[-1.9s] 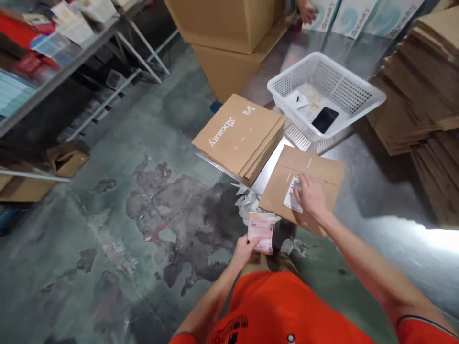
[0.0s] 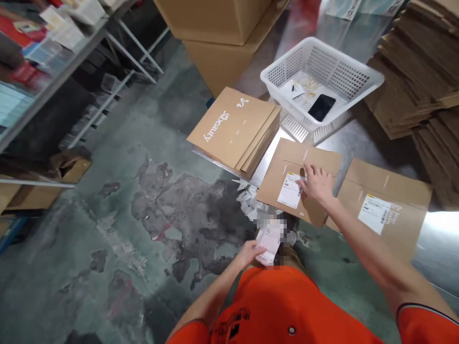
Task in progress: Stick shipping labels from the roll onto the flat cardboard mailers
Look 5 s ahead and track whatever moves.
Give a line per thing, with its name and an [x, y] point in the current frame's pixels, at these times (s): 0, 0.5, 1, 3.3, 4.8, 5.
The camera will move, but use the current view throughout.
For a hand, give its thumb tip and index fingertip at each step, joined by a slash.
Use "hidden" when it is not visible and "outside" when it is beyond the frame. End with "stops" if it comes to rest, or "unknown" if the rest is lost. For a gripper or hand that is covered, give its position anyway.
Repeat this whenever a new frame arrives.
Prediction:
strip of shipping labels: [268, 243] [263, 195] [333, 234] [312, 251] [262, 208] [267, 220]
flat cardboard mailer: [299, 181] [300, 182] [381, 213] hidden hidden hidden
flat cardboard mailer: hidden hidden hidden [306, 189] hidden [356, 200]
white shipping label: [290, 190] [290, 191] [376, 222] hidden hidden hidden
left hand: [268, 246]/[266, 245] [259, 207]/[260, 204] [335, 246]/[327, 243] [316, 265]/[310, 241] [258, 210]/[264, 205] [266, 223]/[273, 215]
right hand: [294, 180]/[299, 169] [318, 192]/[327, 185] [412, 227]/[423, 216] [315, 236]/[317, 243] unknown

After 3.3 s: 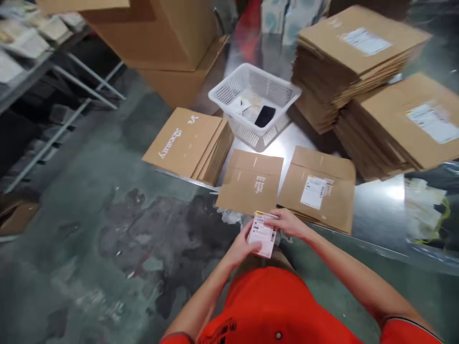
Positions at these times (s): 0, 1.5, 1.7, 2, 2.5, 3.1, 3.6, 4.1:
strip of shipping labels: [263, 234] [222, 208] [220, 216] [237, 242] [237, 231] [259, 250] [247, 213] [250, 216]
flat cardboard mailer: [251, 183] hidden [303, 185] [321, 185] stops
white shipping label: hidden hidden [304, 187] [321, 187] stops
left hand: [265, 245]/[263, 227] [219, 211]/[224, 205] [218, 219]/[225, 211] [236, 240]/[242, 224] [245, 244]/[244, 236] [259, 235]/[252, 241] [244, 214]/[239, 200] [252, 221]/[253, 222]

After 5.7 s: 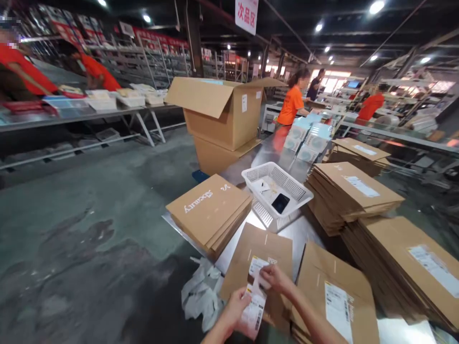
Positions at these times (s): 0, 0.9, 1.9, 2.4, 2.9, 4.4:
strip of shipping labels: [252, 313] outside [241, 307] [223, 301] hidden [296, 343]
white shipping label: [258, 272] [251, 276] [254, 273] [252, 272] [246, 281] hidden
left hand: [256, 293]/[257, 292] outside [247, 285]/[240, 278] [223, 284]/[222, 288] unknown
right hand: [259, 269]/[270, 276] [251, 270]/[251, 264] [255, 279]/[253, 276] [252, 283]/[250, 274] [236, 281]/[240, 265] unknown

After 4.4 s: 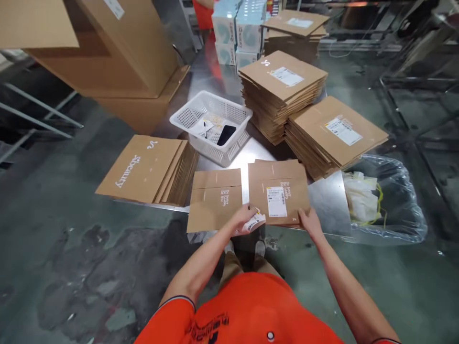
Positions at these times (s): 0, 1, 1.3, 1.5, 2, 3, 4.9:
strip of shipping labels: [254, 221] [215, 252] [209, 283] [202, 280] [202, 269] [201, 268] [244, 215]
flat cardboard mailer: [215, 200] [215, 200] [215, 200] [215, 200] [215, 200] [215, 200] [281, 198]
white shipping label: hidden hidden hidden hidden [206, 241] [211, 204] [277, 202]
left hand: [258, 210]/[256, 210] [210, 270]/[198, 257] [201, 282]/[210, 279] [198, 280]/[205, 273] [196, 277]/[201, 259] [198, 270]/[207, 247] [261, 194]/[256, 200]

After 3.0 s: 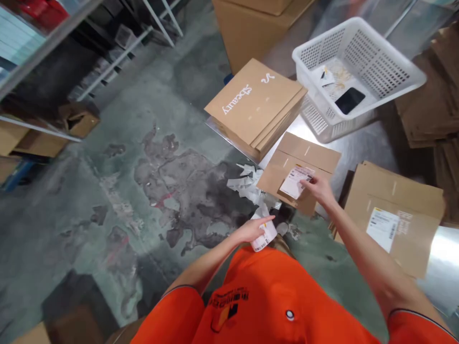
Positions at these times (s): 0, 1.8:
strip of shipping labels: [263, 232] [328, 215]
flat cardboard mailer: [299, 173] [388, 227]
white shipping label: [296, 183] [381, 229]
left hand: [261, 232]/[273, 218] [365, 207]/[350, 209]
right hand: [301, 180]/[301, 181] [436, 224]/[417, 227]

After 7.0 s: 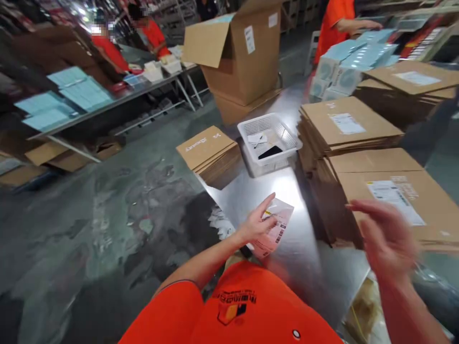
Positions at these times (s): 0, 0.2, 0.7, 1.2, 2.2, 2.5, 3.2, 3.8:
strip of shipping labels: [273, 226] [227, 212] [173, 174] [185, 169] [192, 199] [192, 201] [193, 211] [200, 214]
stack of Sbeauty cardboard mailers: [209, 153] [209, 153] [209, 153] [208, 150] [223, 173] [220, 174] [212, 172] [212, 172]
left hand: [277, 219]/[274, 195] [227, 198]/[224, 181] [170, 167]/[175, 169] [188, 164]/[188, 164] [192, 194]/[189, 196] [194, 196]/[190, 197] [195, 209]/[199, 202] [201, 204]/[203, 210]
right hand: [321, 213]/[320, 199] [223, 200]/[228, 200] [177, 164]/[182, 174] [219, 161]/[218, 168] [252, 181]/[260, 179] [237, 183]/[248, 177] [190, 209]/[201, 213] [202, 208]/[212, 218]

